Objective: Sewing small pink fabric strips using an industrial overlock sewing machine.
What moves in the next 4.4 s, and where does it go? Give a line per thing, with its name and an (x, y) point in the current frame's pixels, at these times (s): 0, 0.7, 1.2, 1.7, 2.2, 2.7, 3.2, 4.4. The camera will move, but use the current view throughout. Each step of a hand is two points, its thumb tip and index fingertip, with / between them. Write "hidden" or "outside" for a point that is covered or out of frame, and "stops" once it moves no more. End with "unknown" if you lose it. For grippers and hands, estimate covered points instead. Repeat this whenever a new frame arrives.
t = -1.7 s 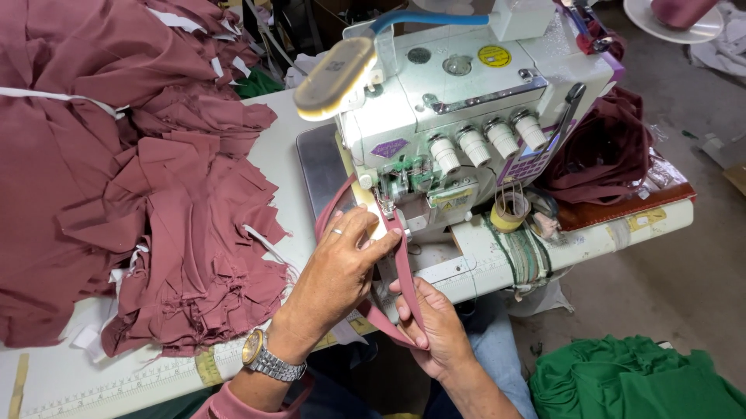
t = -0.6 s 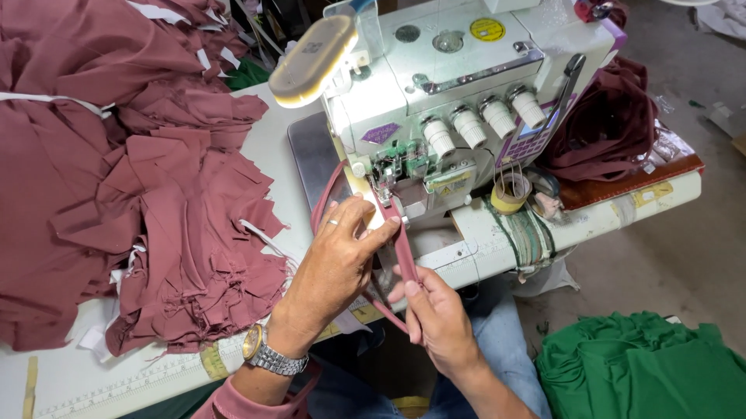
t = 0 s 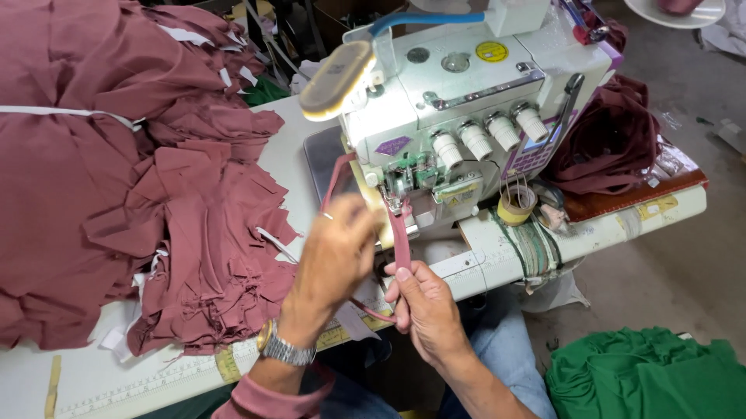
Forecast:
pink fabric loop: (401, 247) (489, 317) outside hidden hidden hidden hidden hidden
pink fabric loop: hidden hidden hidden (213, 253) (310, 297) (399, 337) (392, 333) (430, 333)
left hand: (373, 225)/(374, 209) (422, 353)/(445, 334) (192, 297)/(196, 289) (205, 249)/(235, 247) (272, 374)/(283, 347) (372, 307)/(379, 299) (380, 317)/(390, 308) (401, 354)/(400, 307)
right hand: (400, 270)/(386, 269) (525, 246)/(513, 232) (427, 359)/(414, 357) (408, 312)/(391, 301) (362, 347)/(340, 301) (396, 313)/(390, 320) (403, 321)/(411, 324) (430, 315)/(440, 310)

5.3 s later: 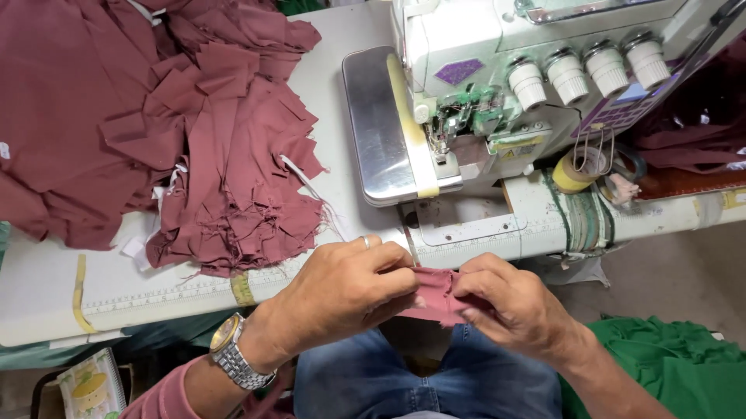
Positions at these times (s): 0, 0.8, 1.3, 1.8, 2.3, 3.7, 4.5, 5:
pink fabric loop: (435, 296) (436, 185) (449, 214) (445, 233) (446, 226) (449, 228) (411, 200) hidden
left hand: (421, 290)/(396, 287) (408, 153)/(398, 130) (408, 159)/(425, 160) (414, 196)/(446, 176) (403, 196)/(446, 174) (402, 203)/(448, 183) (299, 163)/(299, 178) (288, 374)/(258, 395)
right hand: (457, 310)/(458, 293) (470, 203)/(449, 190) (448, 230)/(437, 231) (443, 254)/(430, 254) (444, 244)/(430, 241) (450, 258)/(436, 247) (409, 236)/(403, 246) (543, 302)/(519, 306)

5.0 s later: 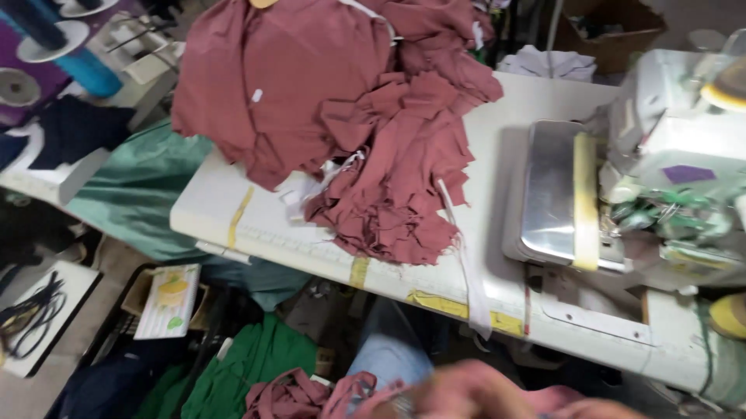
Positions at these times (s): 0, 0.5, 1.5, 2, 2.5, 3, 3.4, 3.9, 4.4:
pink fabric loop: hidden (369, 148) hidden hidden (567, 353) (547, 380) (546, 388) (551, 370) (570, 305)
left hand: (393, 358)/(368, 361) (345, 168)/(345, 161) unknown
right hand: outside (525, 383)/(504, 371) unknown

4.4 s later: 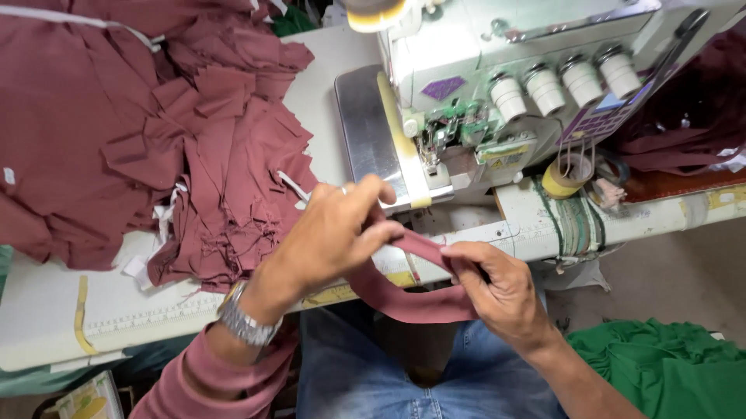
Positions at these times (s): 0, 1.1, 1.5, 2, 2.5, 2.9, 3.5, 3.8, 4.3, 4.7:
pink fabric loop: (422, 249) (447, 240) (446, 234) (445, 232) (442, 225) (442, 213) (444, 225) (447, 228) (447, 223) (436, 200)
left hand: (406, 228)/(391, 211) (410, 205)/(445, 186) (401, 208)/(443, 181) (403, 209)/(442, 182) (406, 209)/(442, 183) (420, 211)/(440, 192) (409, 211)/(443, 194) (410, 208)/(445, 187) (414, 209)/(450, 189) (385, 134)/(383, 108)
right hand: (455, 265)/(444, 251) (449, 263)/(432, 264) (444, 248)/(429, 250) (439, 253)/(432, 248) (436, 223)/(433, 220) (444, 207)/(443, 205) (449, 254)/(447, 226) (446, 259)/(457, 224) (445, 249)/(433, 237) (432, 226)/(410, 247)

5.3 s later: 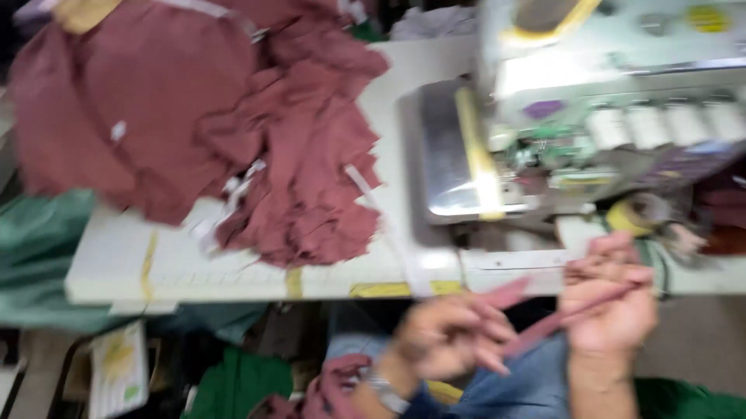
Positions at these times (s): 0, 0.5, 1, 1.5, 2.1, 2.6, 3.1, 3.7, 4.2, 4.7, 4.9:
pink fabric loop: hidden hidden (358, 216) (446, 272) (526, 337) (480, 330) (479, 326) (478, 318) (481, 248) (504, 234) (506, 250)
pink fabric loop: hidden hidden hidden (401, 210) (288, 162) (303, 156) stops
left hand: (473, 320)/(491, 317) (313, 192)/(312, 191) (430, 259)/(439, 250) (389, 229)/(381, 190) (274, 156)/(275, 135) (479, 310)/(487, 314) (465, 305)/(465, 300) (462, 314)/(441, 308) (469, 227)/(463, 202) (472, 131)/(468, 129) (483, 207)/(500, 203)
right hand: (644, 272)/(621, 259) (502, 338)/(485, 333) (467, 286)/(462, 243) (512, 259)/(497, 257) (531, 300)/(519, 300) (483, 314)/(482, 286) (486, 324)/(482, 316) (476, 358)/(498, 325) (520, 269)/(501, 258) (520, 233)/(510, 227) (502, 264)/(490, 259)

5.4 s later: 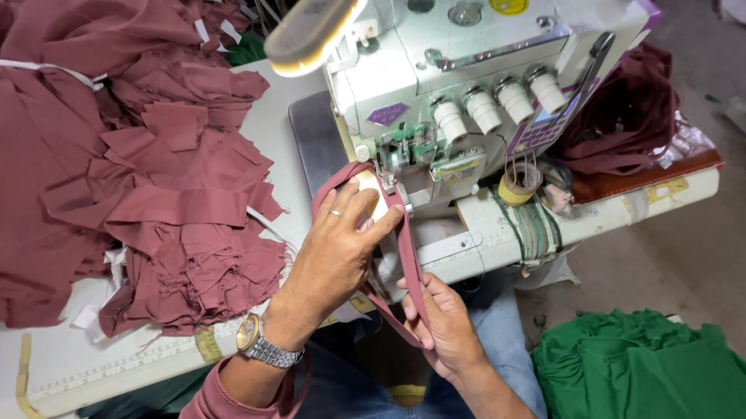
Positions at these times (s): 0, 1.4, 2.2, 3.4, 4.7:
pink fabric loop: (408, 258) (403, 235) (403, 244) outside hidden
left hand: (370, 231)/(398, 209) (371, 229)/(398, 207) (366, 224)/(388, 207) (70, 302)/(143, 299) (384, 313)/(378, 298)
right hand: (413, 285)/(400, 286) (402, 229)/(393, 234) (406, 270)/(393, 279) (483, 309)/(464, 300) (386, 323)/(383, 317)

